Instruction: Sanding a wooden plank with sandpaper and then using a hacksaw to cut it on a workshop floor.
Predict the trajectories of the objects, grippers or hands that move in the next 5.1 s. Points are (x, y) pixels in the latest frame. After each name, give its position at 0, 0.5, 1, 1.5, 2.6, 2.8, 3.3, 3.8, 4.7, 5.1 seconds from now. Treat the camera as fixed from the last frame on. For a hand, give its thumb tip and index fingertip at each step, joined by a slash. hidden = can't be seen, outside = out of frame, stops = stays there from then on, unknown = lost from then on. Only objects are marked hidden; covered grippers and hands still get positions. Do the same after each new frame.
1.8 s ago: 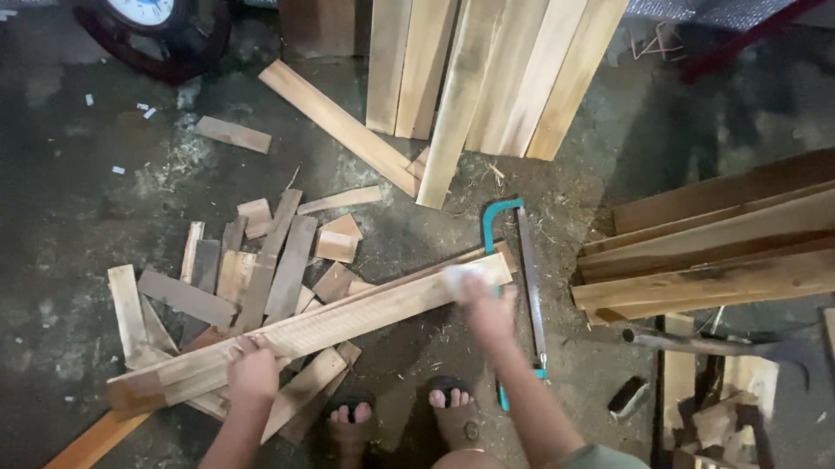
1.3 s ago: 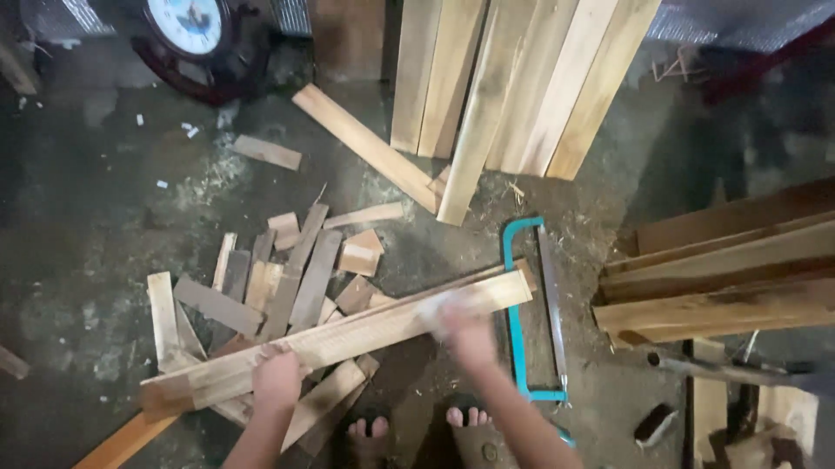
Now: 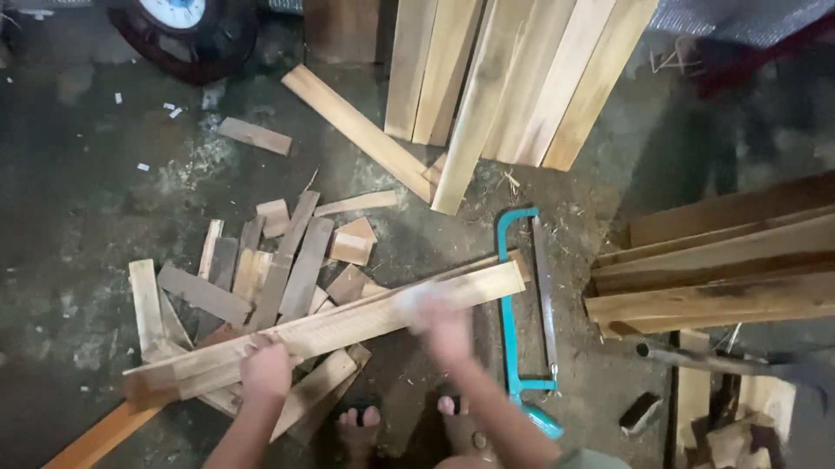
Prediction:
pale gray sandpaper: (417, 305) (458, 286) (413, 301) (408, 291) (404, 304) (399, 308) (412, 296) (413, 297) (368, 324) (316, 335)
left hand: (295, 355)/(270, 331) (291, 357)/(266, 336) (297, 358)/(267, 334) (296, 357)/(269, 331) (293, 359)/(264, 331) (301, 357)/(284, 330) (413, 346)/(422, 293) (421, 325)/(430, 299) (363, 351)/(371, 325) (322, 365)/(324, 339)
right hand: (437, 322)/(430, 293) (494, 308)/(473, 280) (436, 313)/(422, 287) (433, 306)/(416, 288) (434, 314)/(422, 293) (416, 338)/(396, 303) (441, 338)/(441, 287) (460, 314)/(475, 279) (457, 326)/(475, 277) (457, 326)/(475, 276)

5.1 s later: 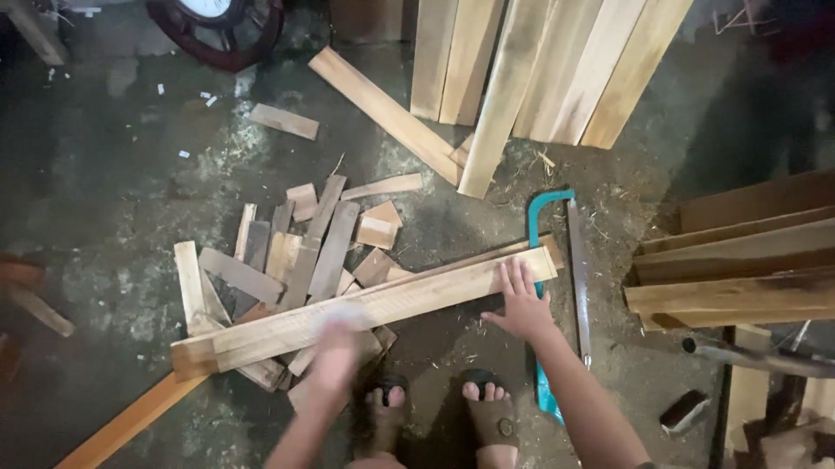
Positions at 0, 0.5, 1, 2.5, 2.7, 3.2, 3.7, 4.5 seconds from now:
pale gray sandpaper: (341, 320) (248, 332) (282, 326) (368, 325) (257, 338) (304, 331) (352, 316) (268, 331)
left hand: (347, 349)/(348, 324) (262, 359)/(266, 331) (285, 343)/(288, 323) (358, 347)/(366, 323) (280, 358)/(272, 332) (315, 356)/(312, 333) (351, 337)/(355, 320) (297, 353)/(293, 328)

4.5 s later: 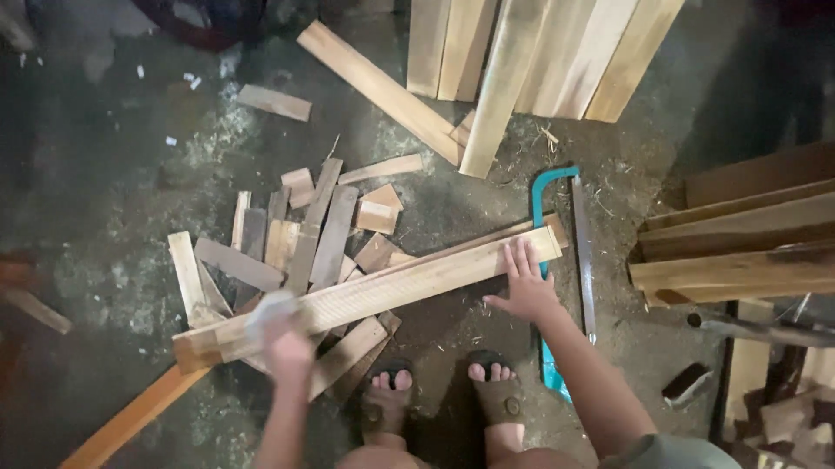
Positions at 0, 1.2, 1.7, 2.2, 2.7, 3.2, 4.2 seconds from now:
pale gray sandpaper: (274, 317) (352, 314) (340, 321) (352, 321) (337, 307) (340, 309) (385, 303)
left hand: (304, 338)/(299, 313) (347, 341)/(343, 314) (336, 351)/(333, 320) (341, 346)/(346, 321) (334, 318)/(327, 307) (350, 324)/(344, 307) (416, 331)/(398, 320)
right hand: (481, 304)/(506, 251) (477, 306)/(502, 250) (474, 306)/(502, 250) (475, 305)/(503, 250) (474, 305)/(501, 251) (474, 304)/(501, 251) (425, 329)/(401, 307)

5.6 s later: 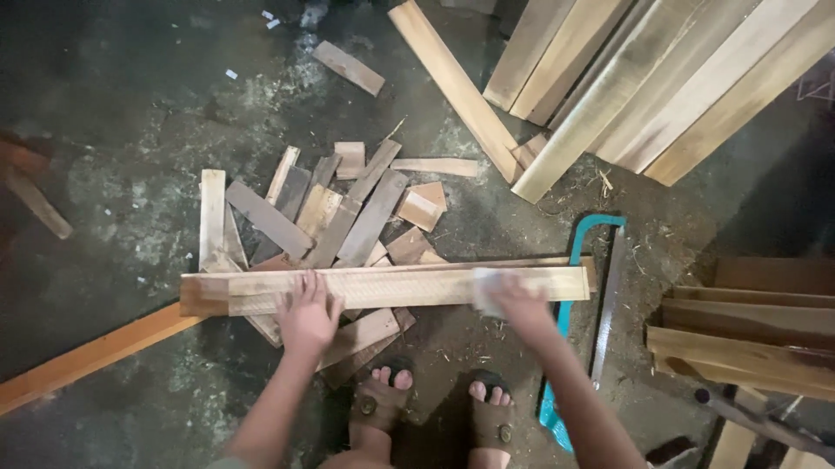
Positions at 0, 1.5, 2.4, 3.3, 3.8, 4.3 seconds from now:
pale gray sandpaper: (492, 290) (560, 291) (508, 290) (567, 282) (541, 287) (479, 293)
right hand: (508, 313)/(479, 293) (568, 317)/(541, 289) (527, 310)/(503, 283) (498, 319)/(474, 298) (498, 328)/(475, 301) (490, 315)/(479, 287)

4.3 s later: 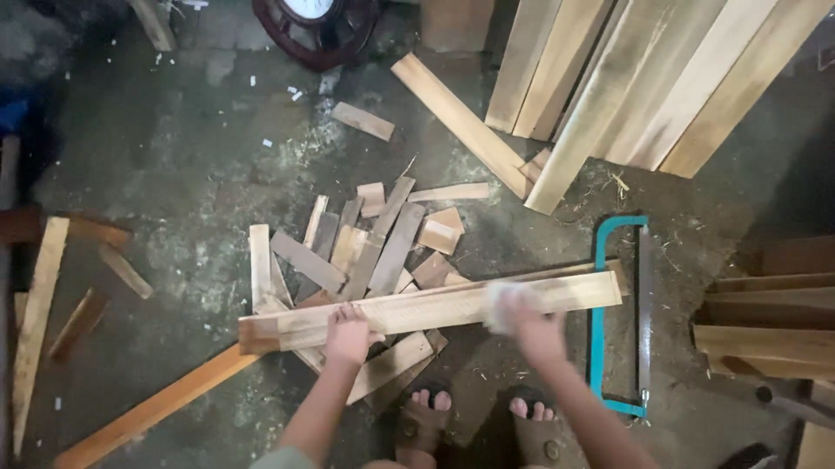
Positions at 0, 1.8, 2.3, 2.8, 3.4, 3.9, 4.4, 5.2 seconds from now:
pale gray sandpaper: (508, 306) (450, 314) (454, 323) (418, 325) (329, 347) (262, 360) (284, 341) (335, 314)
left hand: (381, 335)/(355, 305) (435, 336)/(435, 314) (438, 338)/(440, 316) (412, 337)/(413, 316) (362, 331)/(364, 321) (330, 332)/(342, 326) (321, 356)/(321, 329) (321, 350)/(310, 322)
right hand: (521, 327)/(506, 300) (534, 346)/(546, 290) (536, 359)/(548, 290) (537, 358)/(544, 287) (526, 359)/(542, 287) (525, 358)/(544, 288) (563, 325)/(546, 286) (602, 396)/(612, 408)

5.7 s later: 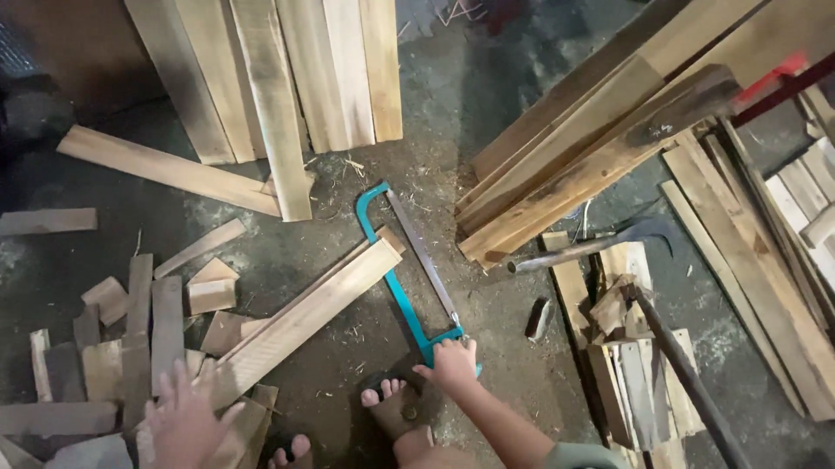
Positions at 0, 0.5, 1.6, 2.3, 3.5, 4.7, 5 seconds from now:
teal hacksaw: (410, 271) (419, 274) (398, 248) (376, 245) (380, 249) (381, 240) (379, 239)
left hand: (246, 400)/(210, 362) (273, 393)/(247, 349) (201, 405)/(234, 360) (247, 393)/(238, 358) (311, 340)/(296, 295) (304, 335)/(288, 301) (311, 343)/(288, 298)
right hand: (413, 367)/(440, 360) (430, 357)/(452, 357) (453, 338)/(465, 344) (424, 321)/(434, 327) (427, 330)/(439, 340) (429, 315)/(443, 329) (429, 318)/(435, 327)

